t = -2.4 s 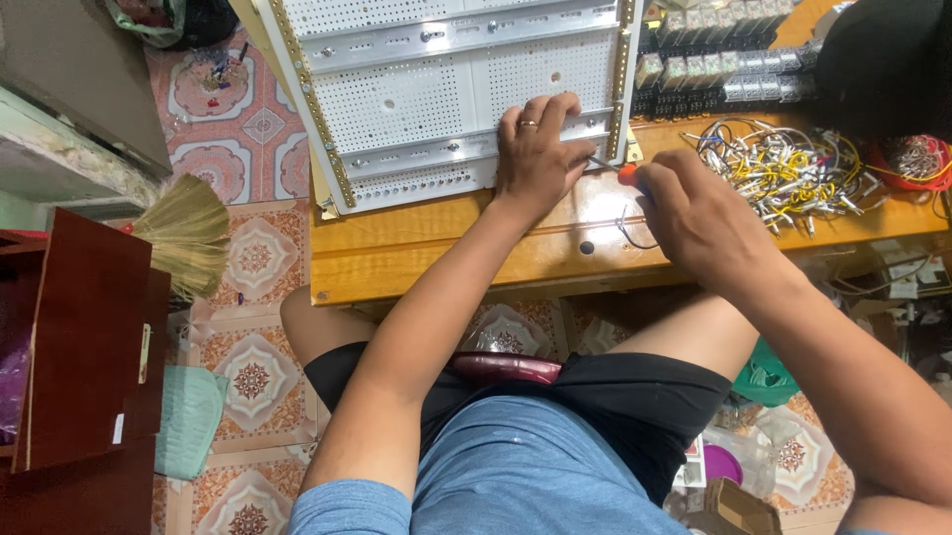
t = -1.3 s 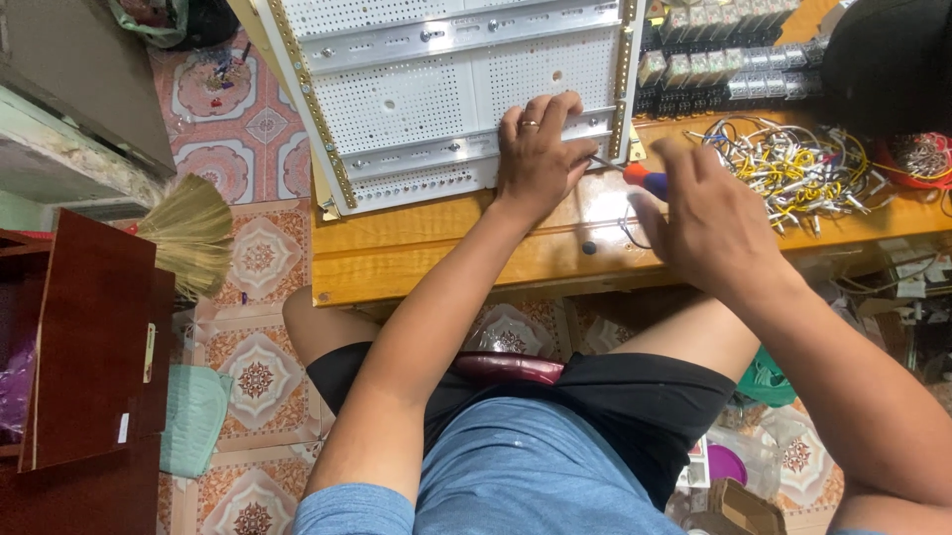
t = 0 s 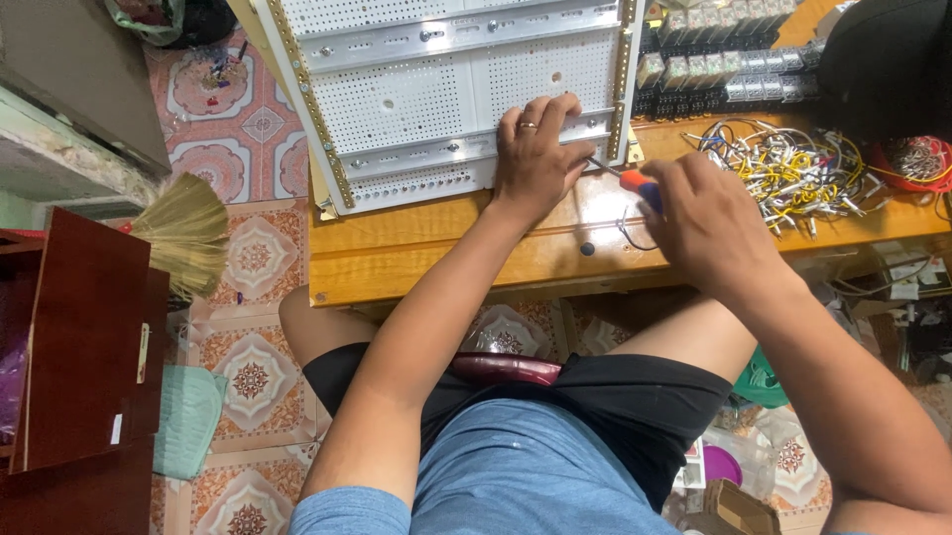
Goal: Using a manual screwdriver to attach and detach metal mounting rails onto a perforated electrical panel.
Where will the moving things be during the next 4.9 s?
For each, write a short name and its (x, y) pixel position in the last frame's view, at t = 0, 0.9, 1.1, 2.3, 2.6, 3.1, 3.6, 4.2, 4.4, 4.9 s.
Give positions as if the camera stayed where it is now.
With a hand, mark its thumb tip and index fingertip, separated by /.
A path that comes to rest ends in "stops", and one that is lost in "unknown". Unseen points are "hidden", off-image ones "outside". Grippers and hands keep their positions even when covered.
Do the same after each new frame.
orange and blue screwdriver: (635, 181) (621, 183) (624, 181) (546, 72) (546, 67) (544, 65) (521, 30) (511, 33) (511, 35) (513, 42)
left hand: (589, 159)/(586, 157) (432, 465)/(447, 452) (437, 468)/(464, 443) (440, 478)/(463, 433) (438, 461)/(466, 425) (430, 406)/(438, 395) (490, 71)/(474, 18) (494, 44)/(489, 23) stops
right hand: (642, 199)/(654, 179) (622, 209)/(647, 188) (624, 212)/(638, 180) (555, 85)/(561, 71) (555, 84)/(563, 68) (560, 84)/(551, 61) (493, 36)/(545, 9) (518, 79)/(505, 43) (525, 56)/(482, 22) (491, 59)/(492, 25)

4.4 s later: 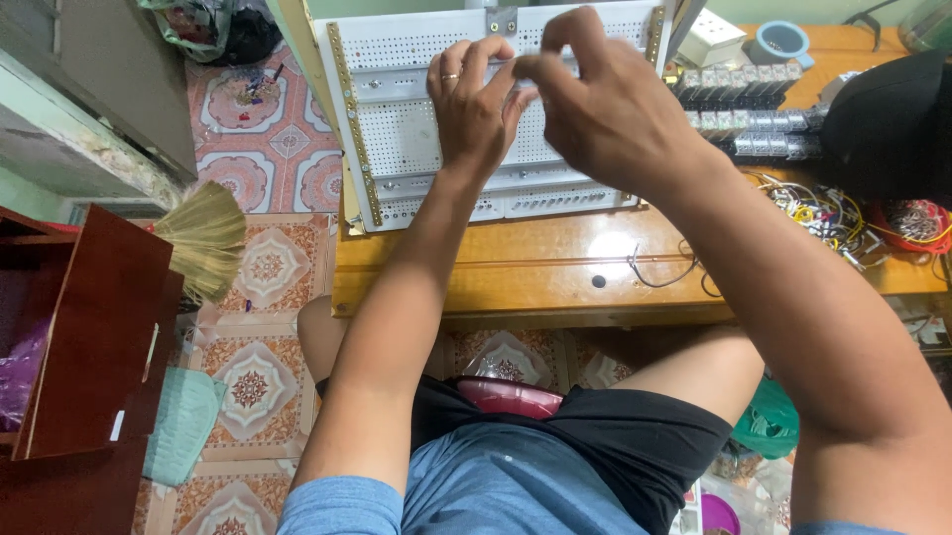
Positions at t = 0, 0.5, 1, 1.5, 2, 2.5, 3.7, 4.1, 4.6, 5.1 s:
orange and blue screwdriver: (550, 83) (551, 88) (552, 94) (553, 93) (553, 92) (554, 89) (547, 78) (558, 82) (572, 87) (669, 150)
left hand: (529, 90)/(521, 70) (530, 88)/(524, 68) (534, 90)/(529, 71) (533, 90)/(528, 69) (534, 91)/(527, 71) (536, 89)/(529, 72) (516, 56)/(524, 70) (533, 58)/(534, 65) (527, 66)/(528, 68) (521, 61)/(525, 67)
right hand: (561, 101)/(527, 70) (531, 101)/(534, 73) (529, 100)/(559, 81) (554, 105)/(545, 81) (548, 98)/(556, 71) (567, 95)/(559, 71) (571, 92)/(567, 78) (574, 101)/(574, 79) (597, 107)/(579, 99) (692, 158)/(701, 162)

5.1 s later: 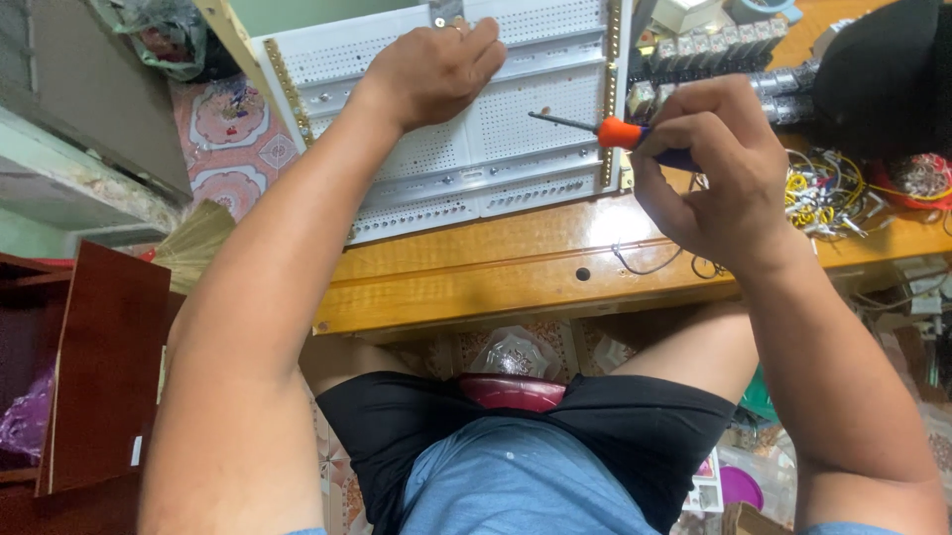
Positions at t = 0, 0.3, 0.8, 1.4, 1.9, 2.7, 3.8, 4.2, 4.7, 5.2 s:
orange and blue screwdriver: (622, 135) (698, 179) (689, 259) (672, 270) (656, 267) (638, 226) (637, 202) stops
small silver screw: hidden hidden (599, 207) (595, 232) (594, 226) (600, 180) (590, 186) stops
left hand: (471, 49)/(477, 55) (523, 58)/(520, 69) (593, 218)/(593, 209) (596, 235)/(597, 227) (594, 223)/(590, 214) (581, 212)/(582, 175) (544, 176)/(559, 157) (543, 175)/(558, 163) stops
right hand: (648, 142)/(655, 147) (718, 194)/(737, 194) (709, 269)/(721, 275) (687, 279)/(701, 284) (667, 281)/(675, 291) (640, 240)/(641, 244) (640, 221)/(655, 198) (634, 227)/(656, 212) (637, 226)/(649, 203) (639, 220)/(650, 204)

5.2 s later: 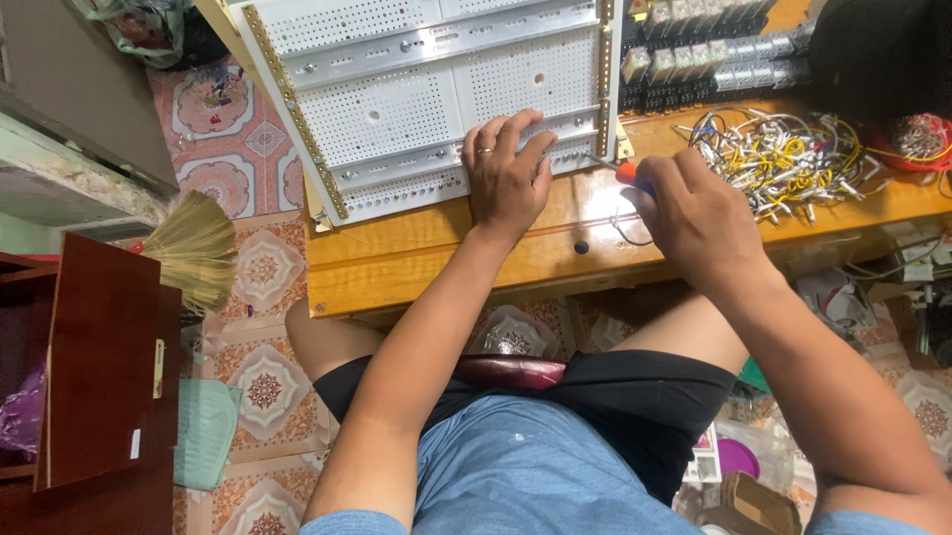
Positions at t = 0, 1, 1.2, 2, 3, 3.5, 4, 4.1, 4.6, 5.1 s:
orange and blue screwdriver: (629, 174) (633, 178) (637, 176) (641, 177) hidden hidden (633, 137) (638, 139) (634, 157) (633, 154)
left hand: (543, 156)/(551, 142) (543, 159)/(552, 137) (545, 160)/(553, 138) (546, 159)/(554, 142) (552, 146)/(558, 122) (549, 138)/(547, 120) (539, 141)/(552, 120) (542, 148)/(552, 129) (541, 145)/(557, 123) (540, 146)/(551, 130)
right hand: (638, 189)/(648, 172) (637, 185)/(660, 165) (641, 191)/(657, 157) (639, 198)/(658, 156) unknown

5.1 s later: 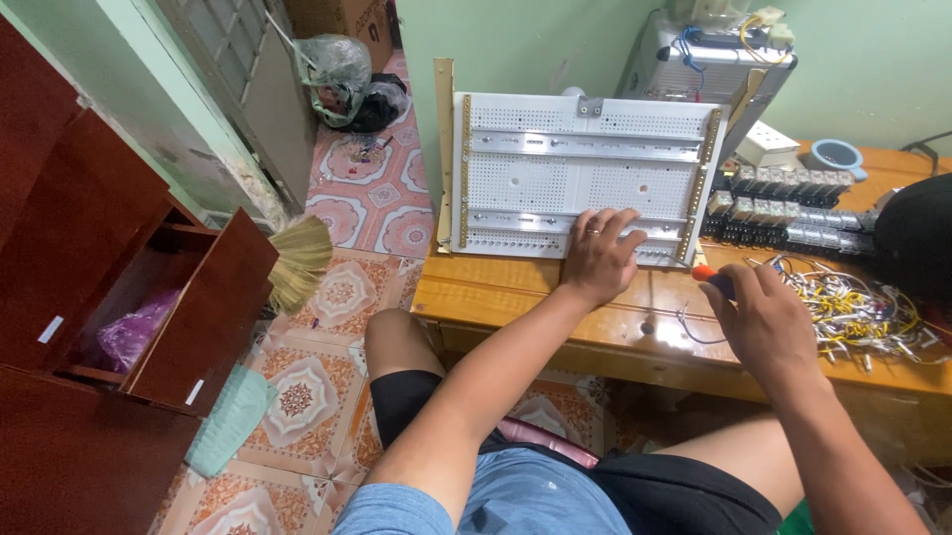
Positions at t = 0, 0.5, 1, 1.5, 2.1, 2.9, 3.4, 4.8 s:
orange and blue screwdriver: (708, 276) (706, 274) (713, 278) (708, 276) (710, 277) (690, 190) (582, 147) hidden
left hand: (628, 253)/(641, 242) (628, 252)/(641, 241) (628, 254)/(641, 243) (629, 253)/(641, 242) (630, 254)/(640, 244) (579, 163)/(585, 143) (564, 161)/(556, 146) (547, 151)/(551, 151)
right hand: (706, 291)/(727, 275) (712, 277)/(742, 293) (710, 290)/(743, 283) (710, 292)/(728, 271) (717, 283)/(753, 300) (698, 203)/(724, 183) (581, 153)/(602, 145) (536, 142)/(566, 134)

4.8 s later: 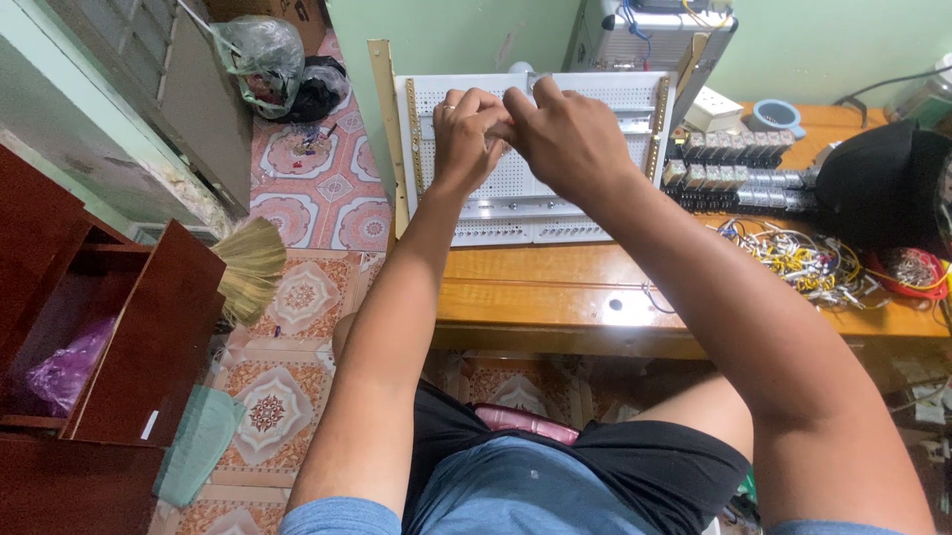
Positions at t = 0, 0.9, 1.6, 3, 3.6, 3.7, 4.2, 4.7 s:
left hand: (506, 132)/(511, 131) (503, 138)/(503, 127) (508, 138)/(504, 123) (473, 119)/(504, 120) (504, 113)/(502, 119) (502, 104)/(501, 116) (499, 105)/(500, 115) (500, 105)/(501, 106)
right hand: (496, 124)/(526, 113) (506, 139)/(513, 127) (505, 128)/(511, 119) (555, 142)/(516, 120) (535, 140)/(521, 125) (519, 121)/(521, 114) (510, 139)/(520, 115) (559, 133)/(524, 114)

